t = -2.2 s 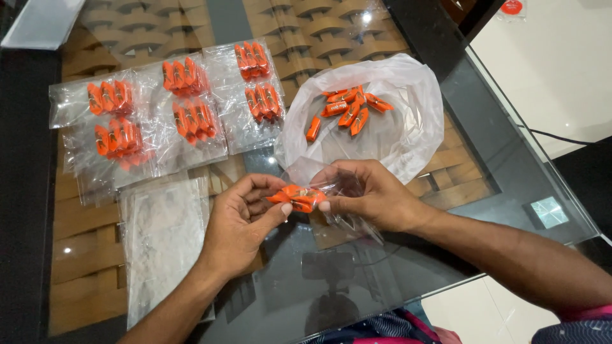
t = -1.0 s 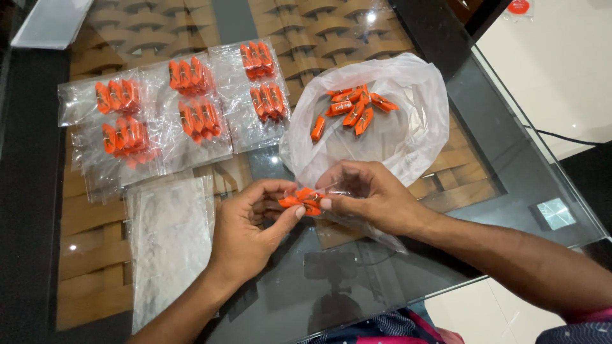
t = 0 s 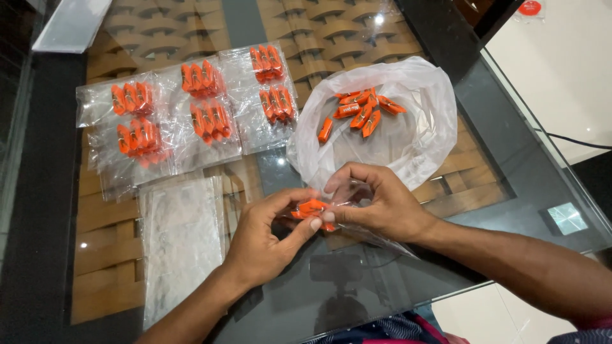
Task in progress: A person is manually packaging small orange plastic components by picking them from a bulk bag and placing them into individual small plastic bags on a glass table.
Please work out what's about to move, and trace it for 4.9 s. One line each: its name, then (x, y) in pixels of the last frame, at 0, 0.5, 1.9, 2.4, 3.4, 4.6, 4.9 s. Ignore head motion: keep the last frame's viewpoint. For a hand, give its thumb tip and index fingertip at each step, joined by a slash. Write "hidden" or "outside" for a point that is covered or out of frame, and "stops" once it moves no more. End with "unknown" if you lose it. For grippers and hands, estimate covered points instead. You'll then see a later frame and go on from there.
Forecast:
clear plastic bag with orange clips: (333, 212) (319, 201) (320, 157) (319, 166) (320, 179) (314, 171) (313, 171)
orange plastic clip: (325, 131) (325, 131) (325, 131) (325, 131) (325, 131) (336, 136) (348, 159)
left hand: (321, 219)/(320, 196) (289, 189)/(294, 175) (274, 180)/(271, 166) (278, 185)/(275, 172) (300, 199)/(295, 183) (286, 191)/(287, 178) (286, 190)/(286, 178)
right hand: (323, 216)/(327, 194) (333, 217)/(326, 180) (384, 122)/(378, 119) (361, 153)/(356, 146) (355, 166)/(348, 163) (348, 154)/(333, 135) (357, 165)/(345, 155)

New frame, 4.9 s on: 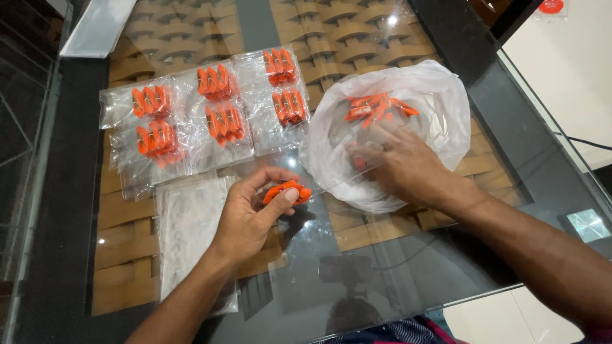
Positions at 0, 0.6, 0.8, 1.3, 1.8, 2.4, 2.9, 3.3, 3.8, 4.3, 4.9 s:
clear plastic bag with orange clips: (325, 172) (328, 148) (330, 146) (332, 147) (331, 148) (328, 149) (323, 151) (326, 171) (334, 183) (336, 190) (337, 188)
orange plastic clip: (360, 161) (412, 106) (414, 109) (408, 112) (404, 111) (375, 138) (357, 152) (327, 161) (318, 180) (304, 195) (297, 192)
left hand: (298, 191)/(298, 179) (285, 180)/(286, 172) (287, 181)/(288, 173) (287, 181)/(286, 172) (291, 180)/(287, 170) (284, 175)/(282, 166) (275, 171)/(273, 160) (293, 186)/(291, 168) (307, 198)/(306, 176) (313, 204)/(315, 182) (307, 201)/(301, 178)
right hand: (369, 166)/(357, 157) (414, 110)/(416, 92) (418, 113)/(420, 99) (413, 115)/(417, 98) (409, 112)/(413, 99) (393, 128)/(386, 116) (396, 137)/(378, 145) (384, 201)/(355, 161) (378, 227)/(345, 179) (373, 241)/(327, 193) (367, 229)/(331, 184)

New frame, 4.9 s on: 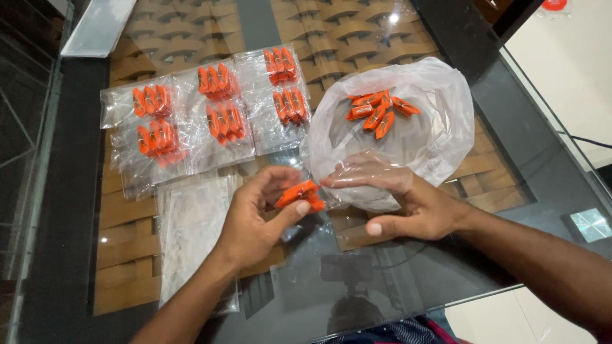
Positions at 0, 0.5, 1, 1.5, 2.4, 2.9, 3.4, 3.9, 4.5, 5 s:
clear plastic bag with orange clips: (337, 189) (334, 191) (331, 178) (325, 154) (335, 173) (329, 173) (334, 174) (357, 235) (335, 192) (331, 183)
orange plastic clip: (296, 193) (296, 188) (288, 182) (284, 176) hidden hidden hidden hidden hidden hidden
left hand: (306, 202)/(301, 179) (304, 194)/(307, 183) (303, 191)/(302, 174) (294, 185)/(287, 165) (315, 201)/(314, 181) (314, 204)/(308, 184) (317, 207)/(310, 192) (313, 203)/(318, 201) (321, 209)/(314, 195) (319, 210)/(311, 193)
right hand: (367, 230)/(330, 185) (364, 236)/(329, 191) (361, 188)/(352, 173) (380, 155)/(395, 106) (346, 203)/(340, 179) (344, 206)/(341, 179) (348, 200)/(341, 185) (349, 205)/(346, 192) (352, 201)/(346, 183) (348, 198)/(344, 182)

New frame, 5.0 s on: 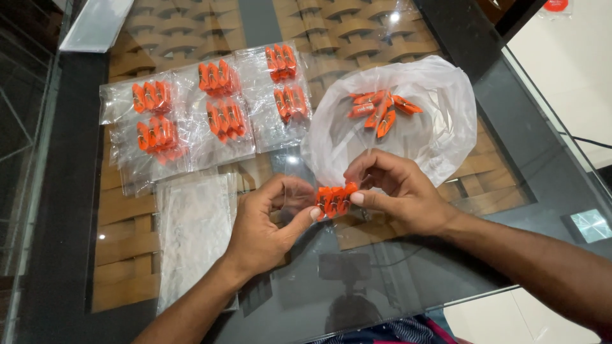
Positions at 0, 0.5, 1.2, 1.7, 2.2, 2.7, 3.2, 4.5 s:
clear plastic bag with orange clips: (333, 182) (331, 182) (330, 177) (326, 173) (322, 172) (336, 182) (343, 196) (336, 169)
left hand: (320, 208)/(312, 192) (323, 208)/(316, 193) (319, 206)/(315, 191) (311, 198)/(310, 194) (318, 207)/(306, 186) (320, 207)/(310, 181) (320, 205)/(318, 186) (311, 200)/(305, 172)
right hand: (349, 196)/(345, 180) (348, 197)/(348, 190) (348, 198)/(347, 174) (345, 202)/(343, 179) (346, 202)/(339, 183) (344, 207)/(341, 193) (345, 223)/(340, 193) (353, 186)/(352, 179)

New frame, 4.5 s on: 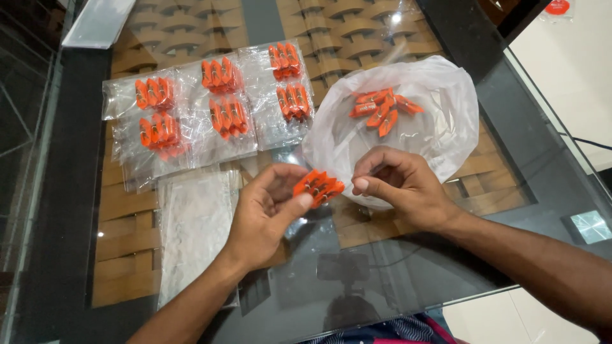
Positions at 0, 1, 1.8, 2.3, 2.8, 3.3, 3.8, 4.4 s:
clear plastic bag with orange clips: (339, 167) (337, 169) (334, 181) (332, 179) (332, 165) (325, 177) (319, 188) (323, 184)
left hand: (314, 197)/(309, 170) (316, 200)/(313, 180) (315, 193)/(313, 184) (296, 183)/(301, 189) (304, 193)/(285, 173) (294, 180)/(295, 182) (291, 194)/(291, 194) (320, 205)/(315, 182)
right hand: (356, 184)/(354, 177) (353, 195)/(350, 181) (359, 181)/(361, 176) (359, 178)/(361, 175) (369, 161)/(368, 172) (366, 167)/(364, 176) (341, 221)/(343, 151) (353, 185)/(353, 171)

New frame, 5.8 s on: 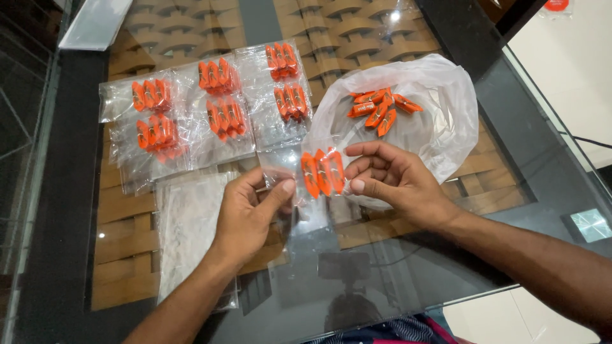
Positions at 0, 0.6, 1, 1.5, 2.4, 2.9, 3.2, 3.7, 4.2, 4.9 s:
clear plastic bag with orange clips: (308, 177) (263, 143) (273, 87) (276, 101) stops
empty clear plastic bag: (196, 239) (196, 239) (196, 239) (196, 239) (196, 239) (196, 239) (196, 239) (228, 233) (311, 223) (319, 206)
left hand: (292, 184)/(294, 180) (249, 141)/(251, 138) (260, 85)/(261, 83) (255, 90)/(216, 45) (276, 115)/(274, 94) (227, 150)/(213, 111) (202, 242)/(195, 202) (237, 241)/(252, 220) (313, 229)/(299, 156) (284, 203)/(284, 185)
right hand: (353, 185)/(347, 153) (351, 187)/(345, 161) (350, 189)/(343, 165) (349, 191)/(342, 172) (347, 197)/(341, 180) (347, 194)/(340, 180) (345, 194)/(339, 181) (346, 193)/(338, 182) (359, 184)/(354, 143) (389, 130)/(374, 123)

